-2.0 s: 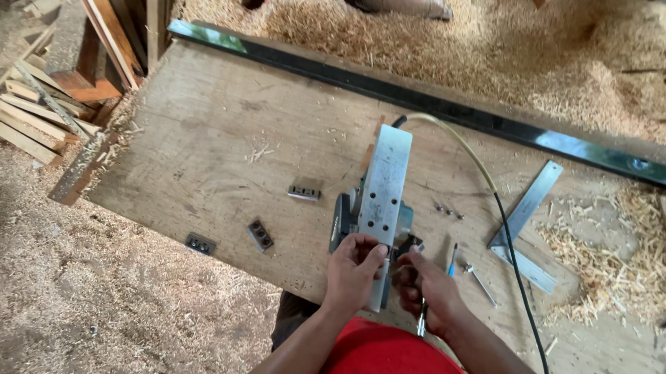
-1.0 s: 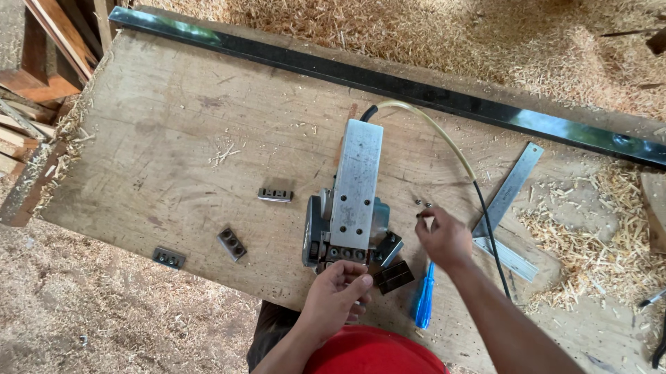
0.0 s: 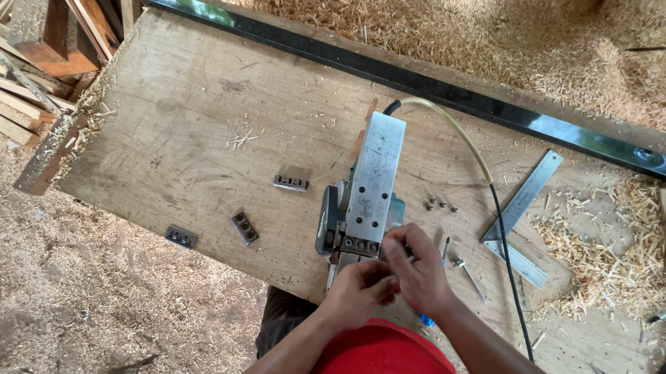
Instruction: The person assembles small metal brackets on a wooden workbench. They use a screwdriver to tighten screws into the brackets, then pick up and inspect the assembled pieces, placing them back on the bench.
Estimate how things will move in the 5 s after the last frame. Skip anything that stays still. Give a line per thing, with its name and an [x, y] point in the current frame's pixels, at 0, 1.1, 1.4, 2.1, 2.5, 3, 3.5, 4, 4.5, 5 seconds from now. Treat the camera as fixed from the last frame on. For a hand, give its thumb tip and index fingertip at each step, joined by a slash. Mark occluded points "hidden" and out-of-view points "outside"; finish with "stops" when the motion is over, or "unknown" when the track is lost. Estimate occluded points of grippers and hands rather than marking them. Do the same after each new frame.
small steel bolt: hidden [381, 240] [377, 243] [385, 242] [383, 244] [382, 244] [388, 235] [392, 235] [397, 235] [407, 262]
left hand: [398, 277]/[401, 277] [370, 254]/[371, 240] [376, 256]/[372, 237] [373, 258]/[370, 245] [376, 260]/[373, 248] [377, 256]/[374, 243] [376, 251]/[374, 242] [377, 249]/[370, 241] [376, 244]/[364, 239] [409, 257]/[404, 271]
right hand: [391, 242]/[390, 243] [369, 254]/[373, 234] [373, 249]/[380, 240] [370, 253]/[380, 238] [377, 259]/[376, 239] [368, 256]/[373, 238] [381, 246]/[386, 230] [380, 238]/[399, 241] [407, 232]/[408, 230] [414, 274]/[418, 263]

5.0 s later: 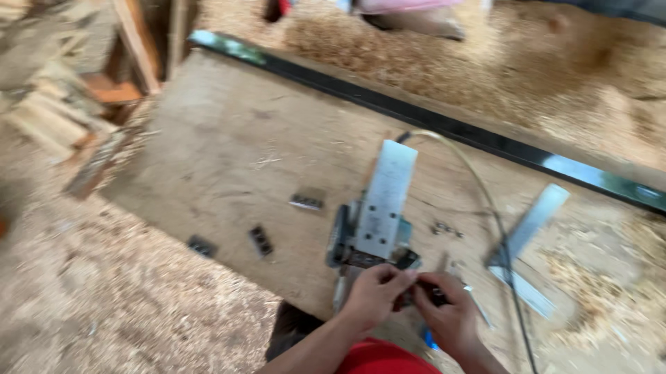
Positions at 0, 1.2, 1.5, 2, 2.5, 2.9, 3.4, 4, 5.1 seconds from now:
small steel bolt: [412, 280] [441, 231] stops
left hand: [413, 272]/[409, 286] [379, 273]/[374, 252] [384, 273]/[379, 252] [386, 265]/[382, 252] stops
right hand: [419, 289]/[422, 279] [415, 258]/[414, 246] [390, 259]/[390, 253] [393, 250]/[399, 253] [399, 246]/[410, 253] [391, 250]/[400, 234] [392, 250]/[401, 237] [395, 242]/[407, 250] [389, 248]/[400, 245]

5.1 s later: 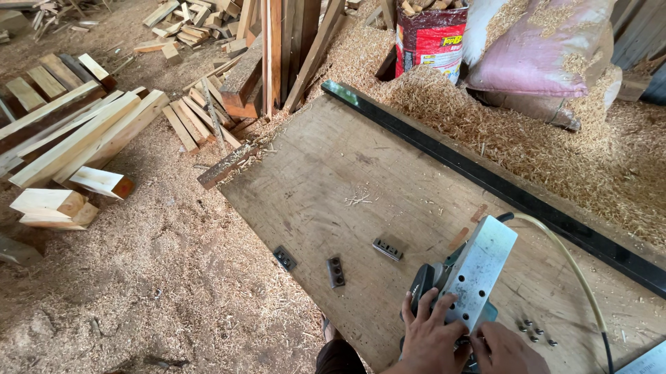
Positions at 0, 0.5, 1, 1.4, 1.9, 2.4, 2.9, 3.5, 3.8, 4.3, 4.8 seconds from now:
small steel bolt: hidden hidden hidden [510, 356] [523, 373] [550, 349] stops
left hand: [469, 349]/[463, 337] [469, 349]/[460, 338] [468, 346]/[460, 333] [500, 345]/[487, 347] outside [430, 338]/[426, 335] [427, 323]/[406, 284] [424, 322]/[406, 290] [425, 321]/[412, 289] [429, 339]/[427, 316] [426, 341]/[427, 317]
right hand: [470, 335]/[482, 336] [476, 345]/[475, 330] [476, 343]/[469, 327] [508, 355]/[511, 342] outside/[522, 369] [536, 349]/[547, 350] [451, 341]/[454, 349] [470, 339]/[466, 345] [461, 341]/[458, 342] [459, 341]/[457, 344] [467, 345]/[463, 348]

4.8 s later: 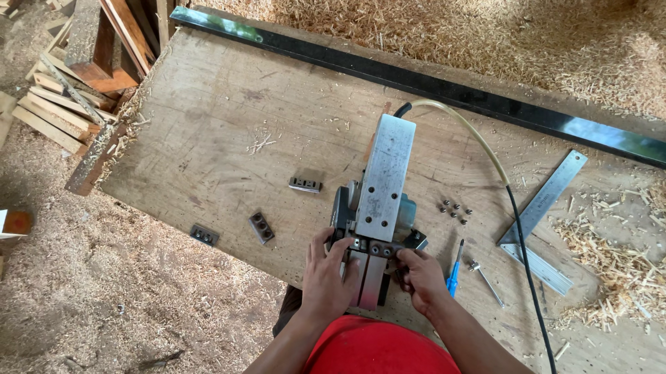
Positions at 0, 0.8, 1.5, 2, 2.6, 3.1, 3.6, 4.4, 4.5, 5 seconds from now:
blue-handled screwdriver: [453, 279] [453, 279] [453, 279] [453, 279] [453, 279] [453, 279] [453, 279] [523, 312] [461, 292] [269, 277]
dark three-hole clamp plate: [385, 249] [422, 248] [354, 266] [296, 218] [282, 216] [269, 214] stops
slotted metal blade bracket: [359, 244] [359, 244] [299, 281] [253, 267] [261, 268] [254, 263] [252, 253] [252, 253] [252, 253] [272, 266]
left hand: [355, 263]/[351, 240] [354, 252]/[348, 234] [306, 278]/[308, 264] [265, 267]/[265, 263] [271, 269]/[271, 272] [265, 266]/[265, 270] [295, 283]/[297, 285] [268, 281]/[268, 279] [265, 278]/[267, 277] [291, 281]/[295, 289]
right hand: [397, 248]/[395, 250] [444, 249]/[441, 244] [370, 252]/[368, 242] [296, 207]/[297, 202] [275, 197]/[271, 189] [270, 212]/[275, 199] [479, 271]/[495, 272] [534, 269]/[528, 273] [489, 267]/[480, 275] [287, 276]/[284, 292]

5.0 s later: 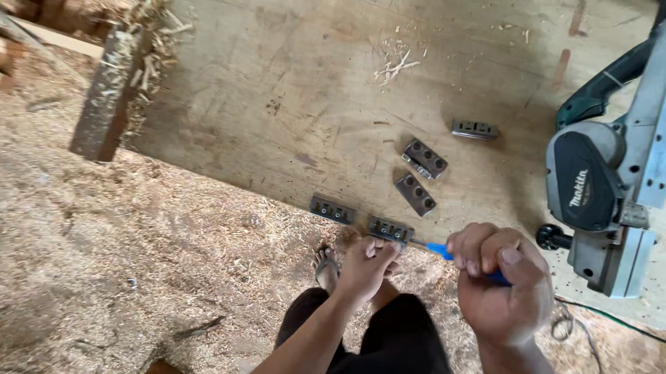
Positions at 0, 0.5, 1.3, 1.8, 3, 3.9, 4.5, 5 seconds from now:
blue-handled screwdriver: [458, 258] [438, 254] [425, 274] [439, 326] [419, 246] [415, 273] [421, 278] [445, 298]
slotted metal blade bracket: [390, 230] [395, 235] [394, 240] [395, 248] [395, 238] [395, 239] [394, 239] [390, 234]
left hand: [395, 242]/[393, 249] [402, 251]/[402, 259] [403, 262]/[406, 273] [402, 275]/[405, 285] [402, 257]/[409, 277] [405, 265]/[412, 281] [408, 267]/[413, 286] [412, 256]/[415, 281]
right hand: [513, 259]/[491, 277] [500, 269]/[476, 285] [461, 333]/[459, 337] [441, 354]/[445, 356] [535, 260]/[478, 269] [448, 316]/[445, 322] [449, 339]/[466, 334] [477, 308]/[480, 317]

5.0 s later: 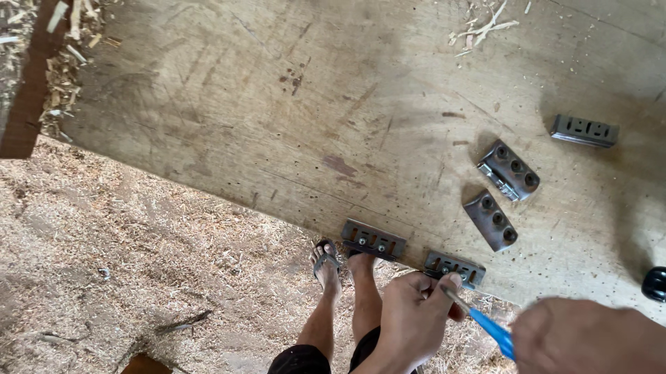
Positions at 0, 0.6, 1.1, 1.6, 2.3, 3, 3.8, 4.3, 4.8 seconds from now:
blue-handled screwdriver: [502, 338] [454, 299] [447, 290] [434, 291] [442, 299] [457, 310] [435, 282] [415, 268] [415, 277]
slotted metal blade bracket: [455, 270] [439, 265] stops
slotted metal blade bracket: [373, 240] [373, 239] [373, 240] [373, 242] [366, 255] [370, 243] stops
left hand: [456, 277]/[457, 308] [391, 261]/[392, 267] [393, 256]/[395, 262] [396, 260]/[397, 274] [397, 271]/[408, 280] [391, 264]/[398, 282] [386, 244]/[398, 265] [384, 245]/[400, 268] [385, 249]/[399, 276]
right hand: [532, 344]/[533, 354] [564, 344]/[562, 273] [549, 334]/[545, 268] [468, 342]/[504, 333] [464, 342]/[479, 348] [471, 346]/[481, 353] [572, 305]/[531, 328] [539, 303]/[495, 257] [456, 325]/[478, 314]

